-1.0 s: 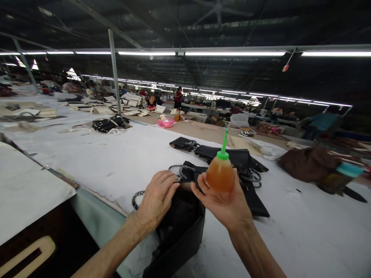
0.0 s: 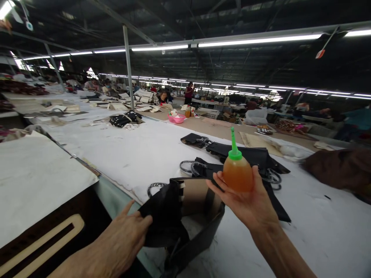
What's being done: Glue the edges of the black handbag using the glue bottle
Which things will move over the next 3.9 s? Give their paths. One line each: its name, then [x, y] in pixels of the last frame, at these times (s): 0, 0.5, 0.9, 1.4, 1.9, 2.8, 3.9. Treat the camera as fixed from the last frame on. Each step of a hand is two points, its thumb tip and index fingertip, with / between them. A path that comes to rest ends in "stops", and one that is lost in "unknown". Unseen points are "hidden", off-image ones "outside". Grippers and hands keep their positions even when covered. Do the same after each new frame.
glue bottle with green nozzle: [238, 171] [234, 175] [230, 178] [241, 181] [245, 207] [211, 208] [200, 201]
black handbag with tan interior: [185, 220] [189, 219] [191, 218] [193, 217] [168, 227] [142, 254] [144, 253]
left hand: [149, 232]/[149, 236] [179, 202]/[164, 192] [180, 191]/[172, 187] [173, 194]/[177, 186] [164, 173]/[169, 175] [157, 202]/[162, 204] [157, 202]/[162, 203]
right hand: [251, 165]/[229, 167] [248, 167]/[228, 169] [245, 168]/[224, 172] [253, 173]/[233, 176] [253, 191]/[230, 198] [212, 214]/[218, 195] [200, 208]/[204, 191]

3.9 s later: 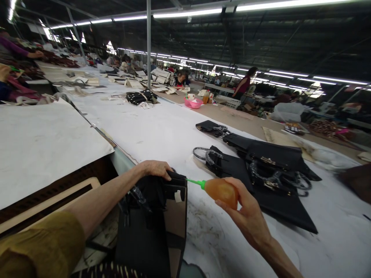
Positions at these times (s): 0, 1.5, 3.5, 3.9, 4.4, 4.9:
glue bottle with green nozzle: [219, 191] [220, 198] [254, 198] [243, 194] [236, 207] [241, 205]
black handbag with tan interior: [154, 225] [154, 227] [180, 187] [174, 190] [172, 191] [172, 193]
left hand: [169, 182]/[174, 183] [170, 183]/[173, 185] [191, 155]/[195, 159] [186, 157]/[191, 160] [185, 158]/[190, 160] [185, 160]/[191, 162]
right hand: [219, 199]/[224, 182] [219, 204]/[225, 188] [258, 201]/[259, 187] [246, 198]/[251, 185] [236, 213]/[241, 195] [241, 213]/[247, 193]

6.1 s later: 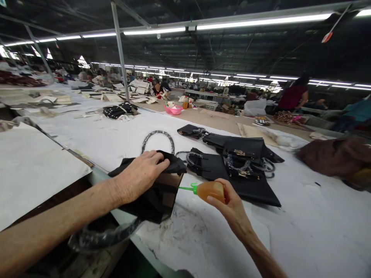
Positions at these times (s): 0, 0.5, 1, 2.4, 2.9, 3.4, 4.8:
glue bottle with green nozzle: [209, 192] [203, 191] [201, 193] [200, 207] [203, 206] [198, 214] [203, 246]
black handbag with tan interior: [150, 190] [147, 203] [143, 211] [141, 223] [140, 227] stops
left hand: [157, 168]/[167, 165] [156, 177]/[167, 175] [152, 185]/[165, 179] [145, 199]/[163, 190] [144, 204]/[162, 194] [144, 204]/[161, 194] [149, 197]/[162, 189]
right hand: [210, 195]/[216, 181] [201, 194]/[208, 182] [200, 195]/[207, 183] [200, 210]/[203, 197] [203, 206]/[205, 198] [200, 214]/[202, 204] [204, 245]/[203, 231]

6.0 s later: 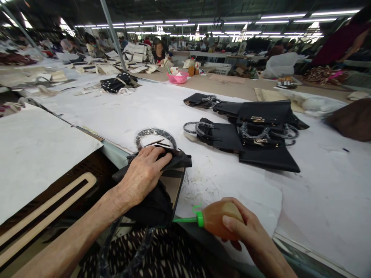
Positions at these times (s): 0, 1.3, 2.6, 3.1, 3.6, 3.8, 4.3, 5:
glue bottle with green nozzle: [220, 219] [305, 156] [308, 122] [271, 119] [254, 120] [257, 123] stops
black handbag with tan interior: [154, 190] [146, 174] hidden [200, 157] [191, 156] stops
left hand: [160, 164]/[172, 157] [157, 149]/[166, 141] unknown
right hand: [223, 215]/[219, 208] [323, 155]/[302, 148] [329, 117]/[294, 116] [297, 107]/[258, 117] [276, 108]/[243, 118] [278, 112]/[245, 121] [274, 111]/[244, 117] [279, 112]/[247, 119]

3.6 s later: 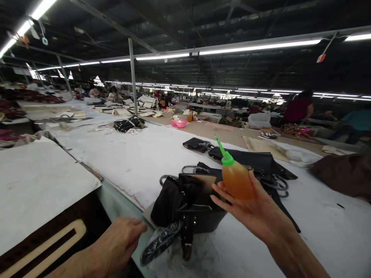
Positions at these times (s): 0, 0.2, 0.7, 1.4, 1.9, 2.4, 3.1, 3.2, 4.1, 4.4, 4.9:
glue bottle with green nozzle: [237, 178] [239, 180] [237, 180] [237, 181] [242, 185] [239, 184] [237, 183] [237, 184] [236, 185] [234, 183] [233, 183]
right hand: [249, 171]/[229, 174] [251, 174]/[230, 177] [248, 173]/[230, 173] [251, 174]/[232, 176] [252, 177]/[234, 180] [250, 177]/[233, 179] [249, 176]/[230, 177] [248, 175]/[230, 177] [248, 176]/[230, 177] [247, 174]/[229, 176] [245, 173]/[228, 175]

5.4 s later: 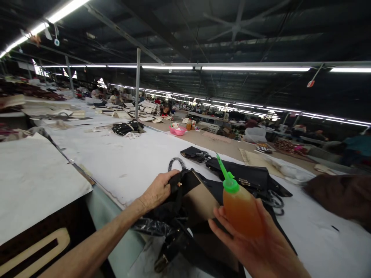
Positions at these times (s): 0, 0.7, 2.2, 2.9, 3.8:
glue bottle with green nozzle: [241, 208] [211, 228] [179, 245] [181, 251] [184, 251]
black handbag with tan interior: [191, 224] outside outside outside outside
left hand: [176, 184]/[182, 182] [112, 221]/[120, 228] [102, 235]/[117, 240] [102, 232]/[119, 237] [107, 232]/[123, 237]
right hand: [257, 196]/[231, 198] [208, 238]/[217, 205] [182, 262]/[185, 224] [183, 268]/[188, 228] [187, 270]/[191, 233]

